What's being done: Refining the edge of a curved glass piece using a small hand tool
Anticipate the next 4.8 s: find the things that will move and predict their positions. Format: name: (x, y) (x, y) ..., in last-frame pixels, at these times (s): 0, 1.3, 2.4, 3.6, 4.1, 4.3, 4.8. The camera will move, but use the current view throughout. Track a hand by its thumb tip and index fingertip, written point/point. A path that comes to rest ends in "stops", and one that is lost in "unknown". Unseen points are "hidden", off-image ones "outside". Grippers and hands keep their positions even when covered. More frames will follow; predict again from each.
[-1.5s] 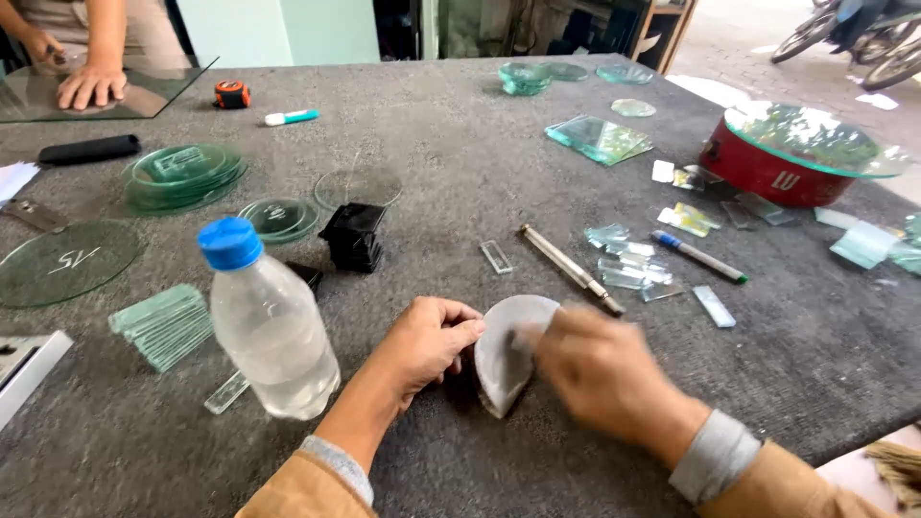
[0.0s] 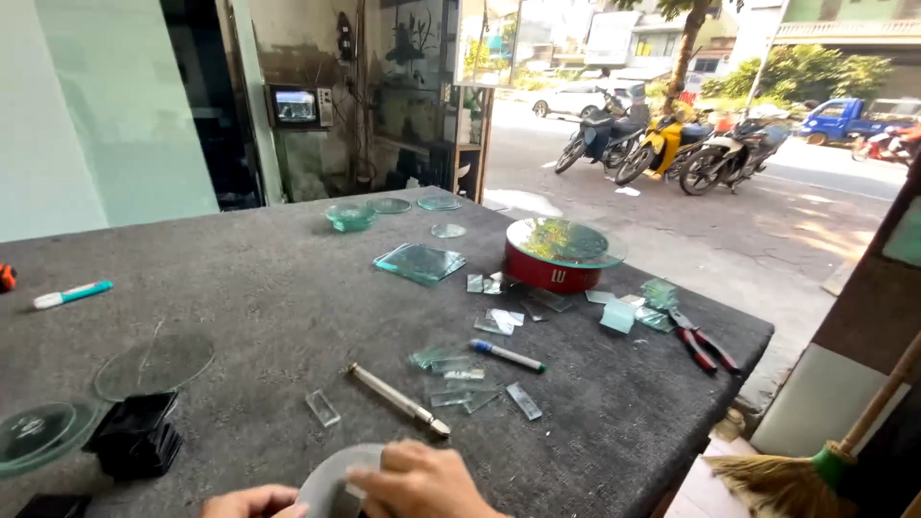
small rectangular glass strip: (355, 491) outside (343, 486) (376, 446) (342, 511) (343, 497) (368, 508)
left hand: (310, 509)/(316, 503) (311, 510)/(341, 501) (304, 514)/(332, 499) (301, 506)/(327, 490) (300, 508)/(326, 488) (300, 506)/(325, 487) (327, 505)/(343, 486)
right hand: (379, 488)/(357, 468) (375, 498)/(340, 503) (366, 489)/(339, 499) (374, 472)/(366, 441) outside/(329, 504) outside/(331, 507) (398, 502)/(362, 494)

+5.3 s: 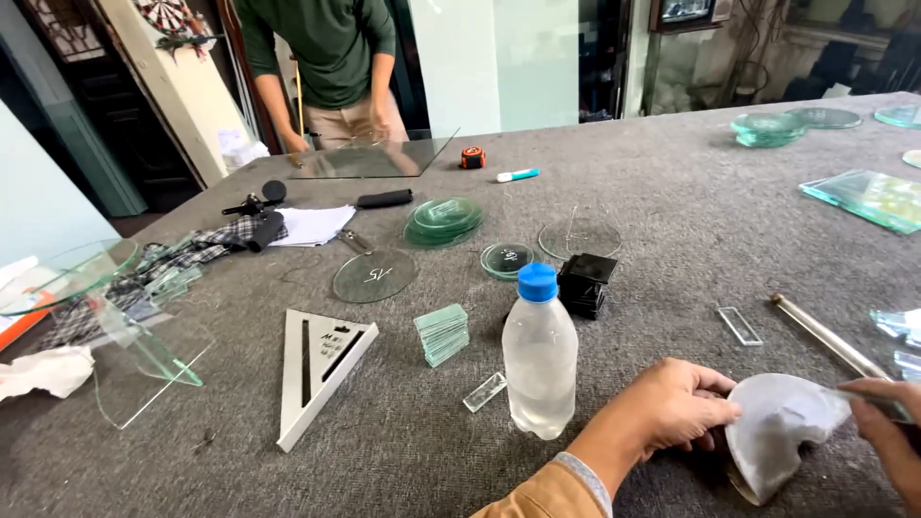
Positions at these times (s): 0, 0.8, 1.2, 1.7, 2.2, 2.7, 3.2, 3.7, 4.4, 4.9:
small rectangular glass strip: (872, 401) (812, 407) (813, 412) (788, 446) (804, 398) (848, 401) (830, 400) (798, 421) (798, 395) (812, 393)
left hand: (742, 415)/(747, 404) (730, 402)/(750, 401) (728, 403)/(750, 403) (723, 405)/(746, 403) (720, 404)/(746, 402) (726, 390)/(727, 367) (741, 412)/(743, 379) (734, 410)/(754, 394) (714, 400)/(739, 396) (728, 410)/(739, 395)
right hand: (858, 404)/(845, 388) (827, 422)/(805, 381) (821, 439)/(815, 425) (801, 461)/(803, 462) (815, 444)/(858, 477) (846, 416)/(844, 399) (816, 402)/(817, 398) (806, 425)/(803, 421) (802, 418)/(832, 438) (796, 438)/(802, 438)

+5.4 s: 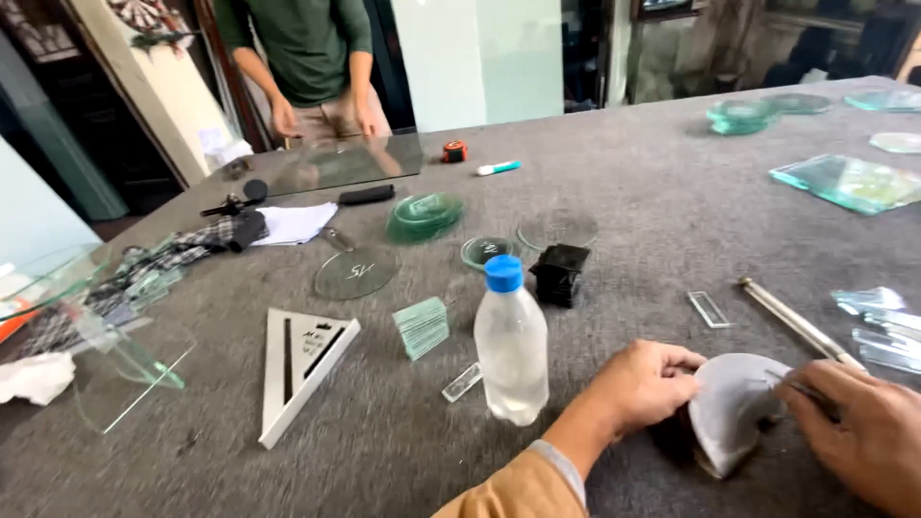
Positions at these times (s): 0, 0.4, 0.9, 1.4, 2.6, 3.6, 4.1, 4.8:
small rectangular glass strip: (792, 386) (815, 373) (779, 398) (788, 405) hidden hidden (785, 404) (741, 429)
left hand: (699, 402)/(707, 386) (704, 403)/(713, 392) (702, 402)/(714, 393) (703, 405)/(714, 392) (707, 408)/(707, 389) (694, 405)/(717, 398) (707, 391)/(711, 360) (696, 397)/(703, 387)
right hand: (780, 421)/(810, 443) (808, 387)/(808, 382) (785, 404)/(771, 373) (778, 412)/(775, 401) (781, 424)/(776, 416) (772, 424)/(768, 427) (783, 410)/(778, 403) (770, 459)/(737, 422)

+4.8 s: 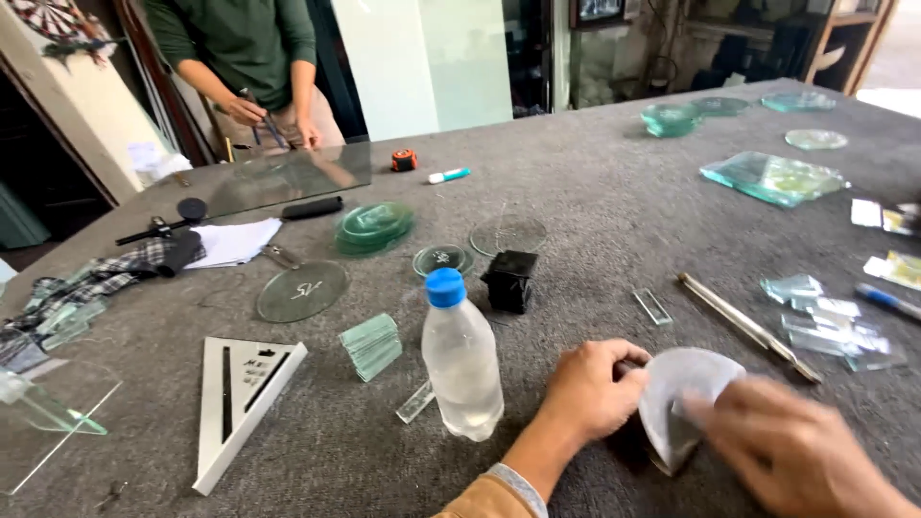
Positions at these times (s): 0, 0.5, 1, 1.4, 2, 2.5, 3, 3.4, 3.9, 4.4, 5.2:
small rectangular glass strip: (682, 409) (692, 392) (685, 408) (688, 418) (689, 418) (696, 392) (712, 395) (715, 392) (683, 444) (700, 418) (728, 379)
right hand: (709, 435)/(679, 403) (715, 416)/(692, 386) (707, 435)/(682, 398) (707, 438)/(682, 407) (709, 439)/(682, 404) (711, 422)/(689, 388) (711, 418)/(692, 385) (717, 423)/(698, 393) (703, 439)/(708, 435) (725, 391)/(713, 370) (723, 388)/(721, 370)

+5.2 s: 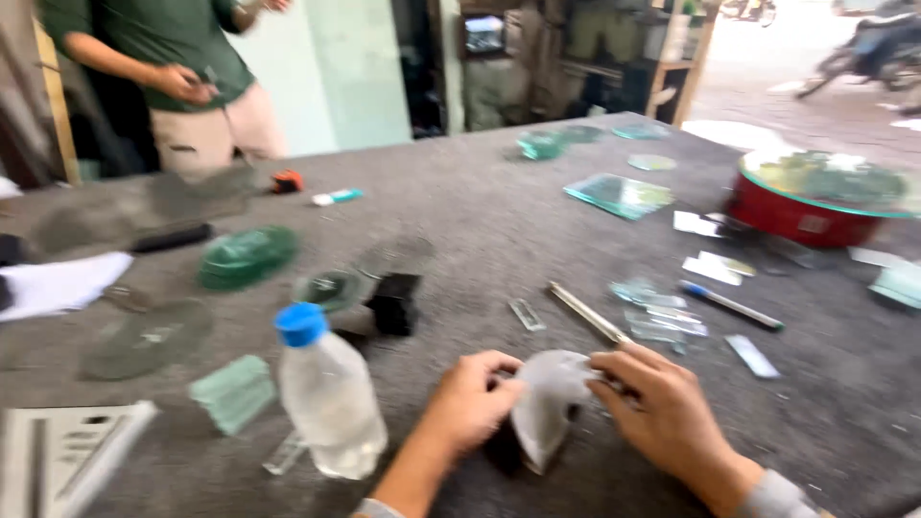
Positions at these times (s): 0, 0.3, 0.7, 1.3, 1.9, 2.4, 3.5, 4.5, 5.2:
small rectangular glass strip: (593, 376) (570, 387) (588, 375) (580, 402) (559, 434) (602, 387) (563, 402) hidden (582, 380)
left hand: (521, 390)/(527, 376) (529, 387)/(536, 385) (528, 387)/(537, 380) (536, 396)/(545, 379) (529, 390)/(540, 378) (543, 377)/(547, 368) (529, 384)/(538, 375) (535, 368)/(550, 358) (519, 387)/(530, 374)
right hand: (590, 385)/(587, 368) (606, 406)/(573, 392) (602, 384)/(591, 374) (593, 439)/(577, 411) (578, 433)/(559, 415) (599, 388)/(614, 390) (590, 407)/(572, 409) (607, 368)/(596, 378) (612, 385)/(596, 394)

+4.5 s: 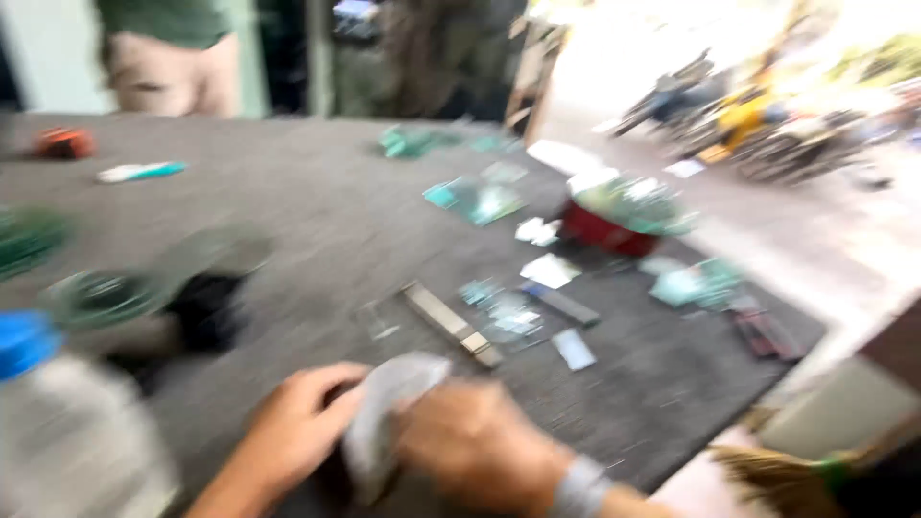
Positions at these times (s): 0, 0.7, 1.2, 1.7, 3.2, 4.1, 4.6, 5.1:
small rectangular glass strip: hidden (424, 379) (390, 421) (425, 373) (411, 404) (430, 385) (415, 399) (416, 398)
left hand: (380, 370)/(396, 358) (361, 392)/(376, 377) stops
right hand: (448, 366)/(438, 376) (453, 382)/(437, 392) (421, 423)/(400, 438) (431, 384)/(425, 371) (414, 417)/(402, 403) (437, 399)/(417, 385) (420, 414)/(401, 389) (421, 411)/(411, 403)

